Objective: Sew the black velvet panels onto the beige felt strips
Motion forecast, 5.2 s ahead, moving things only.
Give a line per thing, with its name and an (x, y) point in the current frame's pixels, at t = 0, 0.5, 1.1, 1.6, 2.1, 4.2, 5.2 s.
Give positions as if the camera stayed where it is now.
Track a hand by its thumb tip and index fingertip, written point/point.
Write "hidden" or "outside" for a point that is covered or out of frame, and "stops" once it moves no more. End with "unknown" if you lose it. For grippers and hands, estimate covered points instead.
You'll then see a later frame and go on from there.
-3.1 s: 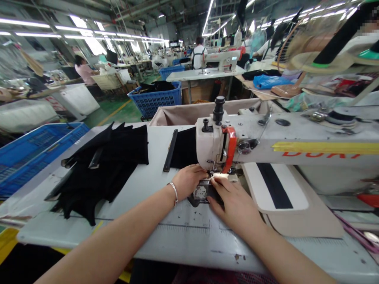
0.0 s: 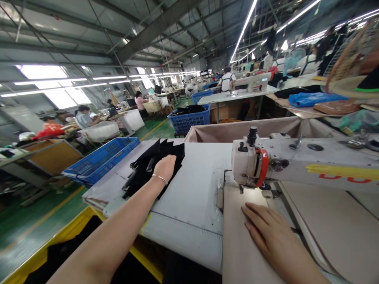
beige felt strip: (248, 241) (273, 262) (272, 265) (271, 261) (270, 263) (261, 222) (257, 199)
black velvet panel with zipper: (166, 164) (218, 235) (224, 248) (223, 243) (220, 241) (221, 204) (219, 172)
left hand: (174, 162)/(175, 161) (220, 193)/(219, 185) (238, 198)/(240, 197) (238, 194)/(241, 194) (239, 198)/(244, 197) (245, 267)/(256, 263) (238, 208)/(245, 208)
right hand: (248, 226)/(243, 209) (250, 224)/(243, 208) (247, 223)/(245, 202) stops

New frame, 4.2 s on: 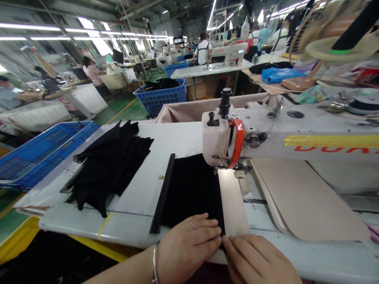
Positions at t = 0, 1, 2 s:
beige felt strip: (232, 201) (228, 178) (226, 174)
black velvet panel with zipper: (191, 192) (190, 155) (191, 144)
left hand: (215, 252)/(226, 245) (210, 191)/(218, 189) (209, 173)/(214, 174)

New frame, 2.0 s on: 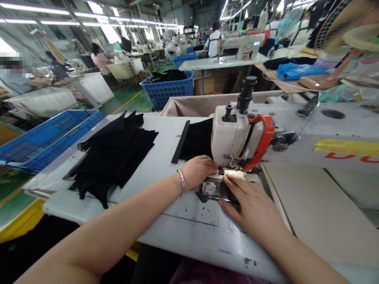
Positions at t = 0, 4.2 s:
beige felt strip: (233, 174) (206, 145)
black velvet panel with zipper: (197, 140) (197, 126)
beige felt strip: (317, 213) (219, 204)
left hand: (215, 172)/(220, 174) (88, 114)/(92, 111)
right hand: (224, 200)/(224, 179) (220, 216)/(214, 198)

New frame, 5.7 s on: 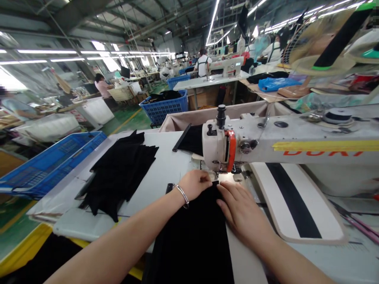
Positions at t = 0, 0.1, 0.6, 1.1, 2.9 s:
beige felt strip: (198, 155) (198, 155) (198, 155) (198, 155) (194, 163)
beige felt strip: (240, 241) (242, 240) (243, 240) (244, 241) (234, 218)
black velvet panel with zipper: (192, 237) (194, 235) (195, 233) (198, 233) (192, 223)
pink-handled scissors: (358, 223) (358, 223) (358, 223) (358, 223) (270, 210)
left hand: (212, 182)/(210, 184) (212, 181)/(210, 181) (211, 179)/(212, 177) (212, 182)/(217, 180) (197, 162)/(202, 167)
right hand: (221, 202)/(218, 187) (220, 202)/(217, 185) (220, 202)/(217, 184) (220, 202)/(218, 185) (251, 216)/(251, 205)

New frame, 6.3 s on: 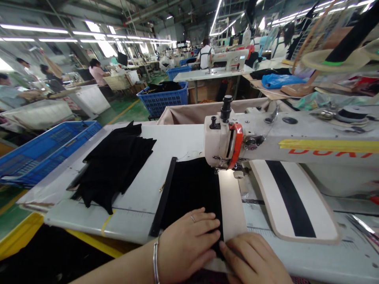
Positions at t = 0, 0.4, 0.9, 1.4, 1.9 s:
beige felt strip: (231, 205) (230, 196) (229, 183) (228, 180) (226, 175)
black velvet panel with zipper: (191, 197) (192, 183) (190, 164) (190, 159) (192, 148)
left hand: (217, 249)/(224, 235) (214, 230)/(223, 227) (212, 206)/(219, 202) (213, 196)/(219, 194) (211, 179)/(217, 180)
right hand: (235, 257)/(220, 245) (230, 240)/(222, 230) (226, 221)/(220, 208) (225, 212)/(220, 200) (221, 198)/(219, 183)

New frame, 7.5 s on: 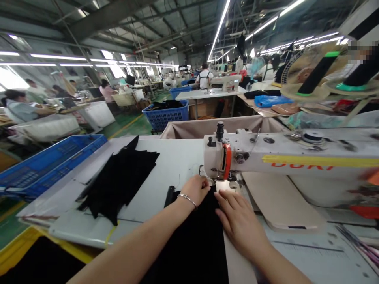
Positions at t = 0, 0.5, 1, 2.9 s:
black velvet panel with zipper: (195, 241) (196, 241) (196, 243) (189, 234)
left hand: (208, 188)/(208, 188) (209, 187)/(209, 187) (210, 184)/(209, 185) outside
right hand: (219, 211)/(215, 194) (218, 211)/(216, 192) (218, 210)/(216, 191) outside

